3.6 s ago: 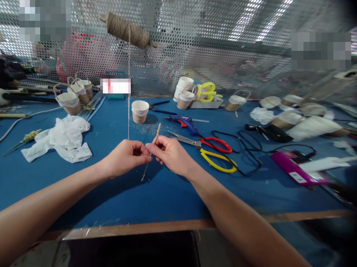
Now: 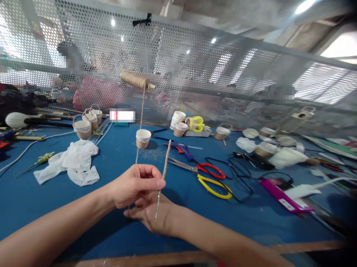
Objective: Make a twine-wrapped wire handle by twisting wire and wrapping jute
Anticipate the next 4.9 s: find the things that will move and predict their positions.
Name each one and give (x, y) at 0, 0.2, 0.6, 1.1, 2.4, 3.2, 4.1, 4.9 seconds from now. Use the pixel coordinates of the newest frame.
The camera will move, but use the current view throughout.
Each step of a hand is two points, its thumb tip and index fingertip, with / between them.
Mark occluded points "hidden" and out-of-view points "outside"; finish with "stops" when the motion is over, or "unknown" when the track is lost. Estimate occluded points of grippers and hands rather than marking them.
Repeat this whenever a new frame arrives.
twine-wrapped twisted wire: (163, 179) (162, 177) (157, 173) (158, 177) stops
jute twine strand: (137, 154) (137, 155) (146, 155) stops
left hand: (168, 183)/(156, 183) (165, 179)/(153, 180) (161, 176)/(151, 179) (159, 178)/(154, 182) (159, 180)/(153, 183) stops

